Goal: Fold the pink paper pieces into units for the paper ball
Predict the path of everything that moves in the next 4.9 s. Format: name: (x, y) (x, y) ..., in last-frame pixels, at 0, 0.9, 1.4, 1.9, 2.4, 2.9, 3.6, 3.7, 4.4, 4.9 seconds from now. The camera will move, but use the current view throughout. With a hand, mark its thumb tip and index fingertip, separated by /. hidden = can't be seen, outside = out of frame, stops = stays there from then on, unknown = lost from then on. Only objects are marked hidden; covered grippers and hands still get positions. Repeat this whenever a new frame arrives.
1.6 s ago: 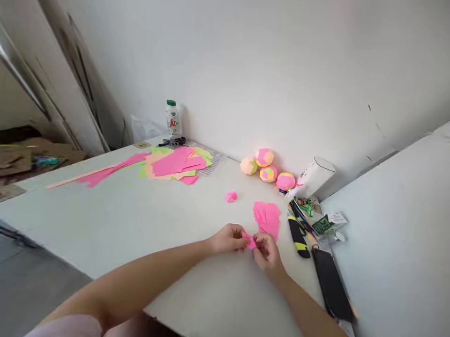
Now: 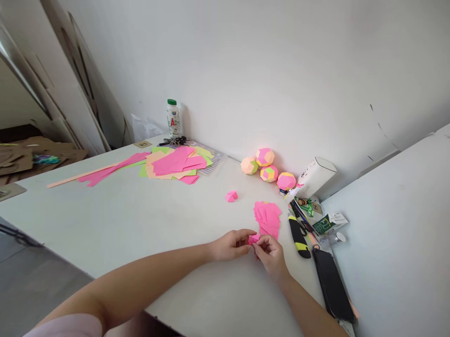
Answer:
folded pink paper unit: (253, 240) (252, 243) (252, 239) (252, 237) (251, 236) (252, 230) (229, 200) (229, 200) (234, 198) (235, 198)
left hand: (251, 248)/(259, 239) (249, 248)/(259, 237) (250, 230)/(252, 232) (251, 231)/(246, 233) (248, 229)/(247, 229) (255, 272)/(263, 249) (256, 274)/(268, 246) (256, 274)/(268, 246) (257, 272)/(269, 248) (256, 273)/(267, 250)
right hand: (254, 243)/(258, 246) (257, 249)/(257, 233) (256, 242)/(249, 240) (256, 239)/(256, 242) (256, 238)/(255, 242) (257, 234)/(255, 238) (233, 204)/(231, 207) (233, 204)/(230, 206) (232, 203)/(232, 204) (234, 208)/(235, 209)

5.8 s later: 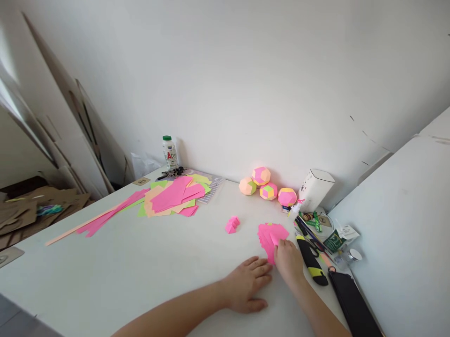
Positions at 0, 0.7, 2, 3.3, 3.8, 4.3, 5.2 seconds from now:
pink paper square: (275, 242) (250, 255) (247, 256) (248, 260) stops
left hand: (267, 308)/(276, 282) (245, 252)/(249, 263) (244, 256)/(241, 265) (250, 259)/(246, 269) stops
right hand: (281, 247)/(278, 244) (253, 257)/(254, 265) stops

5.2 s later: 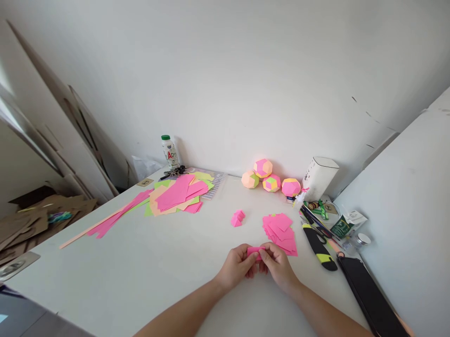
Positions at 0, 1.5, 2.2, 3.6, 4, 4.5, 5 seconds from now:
left hand: (259, 250)/(256, 260) (260, 252)/(256, 260) (261, 255)/(254, 263) (260, 254)/(254, 262) (258, 250)/(254, 259) (259, 250)/(255, 259) (260, 260)/(258, 263)
right hand: (260, 249)/(260, 255) (259, 249)/(260, 257) (260, 250)/(260, 256) (257, 260)/(256, 263) (262, 258)/(262, 261) (258, 252)/(259, 259) (259, 252)/(260, 261)

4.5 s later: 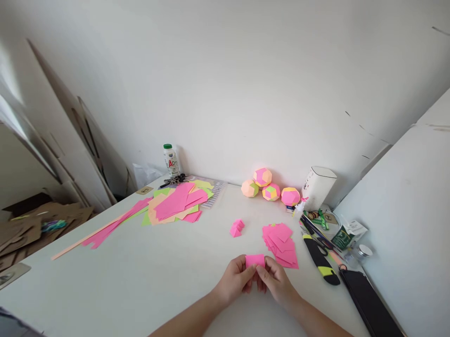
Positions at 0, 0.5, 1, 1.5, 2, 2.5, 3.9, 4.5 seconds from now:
left hand: (259, 261)/(254, 271) (260, 273)/(258, 276) (249, 266)/(245, 266) (247, 249)/(249, 262) (252, 255)/(253, 259) (254, 261)/(256, 257) (254, 255)/(251, 267) (255, 257)/(251, 272)
right hand: (258, 264)/(258, 271) (258, 264)/(260, 274) (263, 257)/(265, 269) (259, 262)/(258, 270) (258, 263)/(254, 264) (260, 262)/(255, 261) (256, 273)/(251, 272) (254, 275)/(250, 279)

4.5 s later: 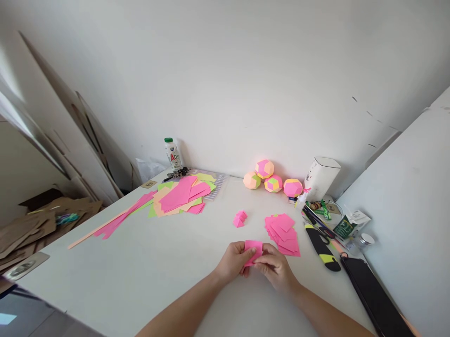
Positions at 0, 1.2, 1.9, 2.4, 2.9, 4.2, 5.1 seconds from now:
left hand: (258, 246)/(254, 259) (255, 265)/(259, 260) (256, 263)/(263, 258) (258, 251)/(260, 261) (260, 257)/(260, 260) (259, 250)/(259, 258) (260, 254)/(258, 261)
right hand: (257, 262)/(253, 266) (259, 258)/(258, 263) (258, 260)/(256, 263) (261, 253)/(262, 261) stops

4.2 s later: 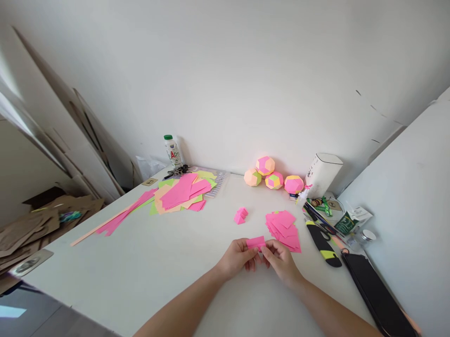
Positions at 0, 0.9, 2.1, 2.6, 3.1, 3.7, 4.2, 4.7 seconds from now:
left hand: (260, 246)/(260, 254) (262, 250)/(259, 258) (257, 249)/(247, 261) (255, 255)/(255, 257) (259, 252)/(258, 252) (254, 254)/(258, 253) (255, 255)/(255, 254) (259, 245)/(257, 249)

